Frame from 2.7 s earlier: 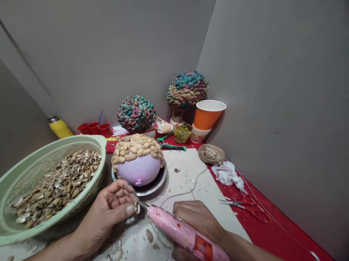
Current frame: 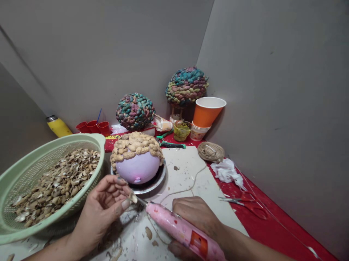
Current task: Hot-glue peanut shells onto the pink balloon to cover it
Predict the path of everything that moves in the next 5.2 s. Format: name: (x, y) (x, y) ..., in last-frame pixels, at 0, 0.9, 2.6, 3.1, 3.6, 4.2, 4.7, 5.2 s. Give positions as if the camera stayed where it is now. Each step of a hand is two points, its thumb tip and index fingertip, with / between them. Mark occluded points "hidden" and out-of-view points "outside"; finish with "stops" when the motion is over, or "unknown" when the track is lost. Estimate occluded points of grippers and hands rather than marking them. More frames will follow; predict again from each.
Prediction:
pink hot glue gun: (182, 231) (182, 233) (181, 236) (181, 236) (181, 236) (180, 237) (180, 234) (198, 190)
peanut shell: (134, 198) (133, 196) (136, 200) (135, 198) (135, 197) (133, 196) (133, 196) (118, 201)
left hand: (129, 198)/(123, 185) (130, 195)/(124, 184) (135, 200)/(128, 187) (133, 200)/(127, 186) (132, 198)/(125, 186) (129, 196)/(122, 186) (128, 195)/(121, 184) (114, 200)/(106, 192)
right hand: (168, 248)/(175, 231) (158, 242)/(182, 231) (155, 250)/(183, 234) (158, 254)/(185, 235) unknown

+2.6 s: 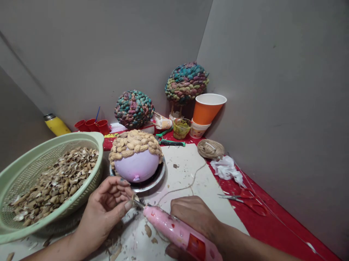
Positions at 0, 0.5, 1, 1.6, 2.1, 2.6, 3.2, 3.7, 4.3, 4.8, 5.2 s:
pink hot glue gun: (180, 233) (180, 234) (179, 234) (179, 234) (179, 231) (197, 188) (184, 188) stops
peanut shell: (134, 199) (134, 197) (133, 196) (132, 195) (131, 195) (115, 201) (83, 190) (77, 179) (94, 178) (111, 172) (115, 168)
left hand: (133, 199)/(126, 186) (131, 198)/(125, 185) (130, 196)/(123, 185) (127, 195)/(120, 184) (126, 194)/(120, 183) (111, 199)/(103, 192) (79, 191)/(73, 185) (79, 181)/(70, 177) (100, 179)/(88, 173) (114, 174)/(108, 173) (116, 168)/(116, 170)

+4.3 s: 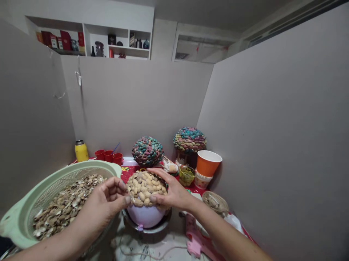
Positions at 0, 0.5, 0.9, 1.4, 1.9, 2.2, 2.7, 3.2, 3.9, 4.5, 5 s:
pink balloon partly covered in peanut shells: (147, 199) (148, 199) (147, 199) (148, 199) (149, 199) (148, 200) (149, 201) (151, 204) (152, 207) stops
peanut shell: (131, 198) (138, 198) (140, 196) (141, 196) (143, 196) hidden hidden hidden hidden hidden hidden
left hand: (136, 200)/(126, 194) (141, 201)/(136, 199) (141, 196)/(140, 198) (139, 195)/(141, 200) (140, 197)/(142, 204) (137, 185)/(139, 188) (147, 174)/(148, 169) (148, 179)/(148, 179) (149, 180)/(148, 182) stops
right hand: (150, 200)/(147, 170) (151, 201)/(148, 173) (151, 201)/(148, 173) (152, 201)/(149, 173) (152, 201)/(149, 173) (153, 201)/(149, 174) (155, 198)/(151, 173) (152, 212)/(150, 211) (156, 211)/(151, 212) (157, 231)/(151, 203) (156, 232)/(150, 203)

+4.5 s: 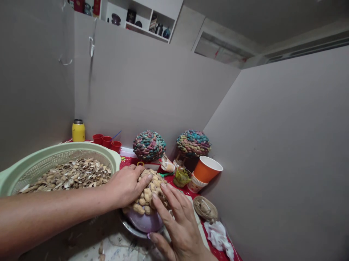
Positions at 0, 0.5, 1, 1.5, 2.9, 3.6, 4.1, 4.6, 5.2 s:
pink balloon partly covered in peanut shells: (147, 201) (147, 202) (146, 200) (146, 199) (149, 199) (150, 201) (143, 195) stops
left hand: (152, 174)/(148, 176) (152, 174)/(148, 176) (152, 173)/(148, 175) (154, 179)/(145, 167) (150, 191)/(146, 170) (150, 182)/(147, 168) outside outside outside
right hand: (156, 228)/(153, 199) (153, 229)/(150, 198) (153, 225)/(151, 196) (151, 226)/(154, 194) (169, 242)/(170, 208) (178, 248)/(176, 215) unknown

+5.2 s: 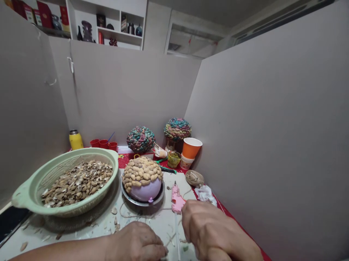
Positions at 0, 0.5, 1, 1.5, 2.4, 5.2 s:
left hand: outside/(169, 256) (163, 250)/(167, 244) (164, 247)/(170, 239) (161, 245)/(168, 238) (161, 241)/(165, 240) (72, 171)/(81, 164)
right hand: (211, 255)/outside (180, 189)/(174, 185) (183, 184)/(176, 173) (180, 180)/(178, 191) (187, 207)/(179, 190) unknown

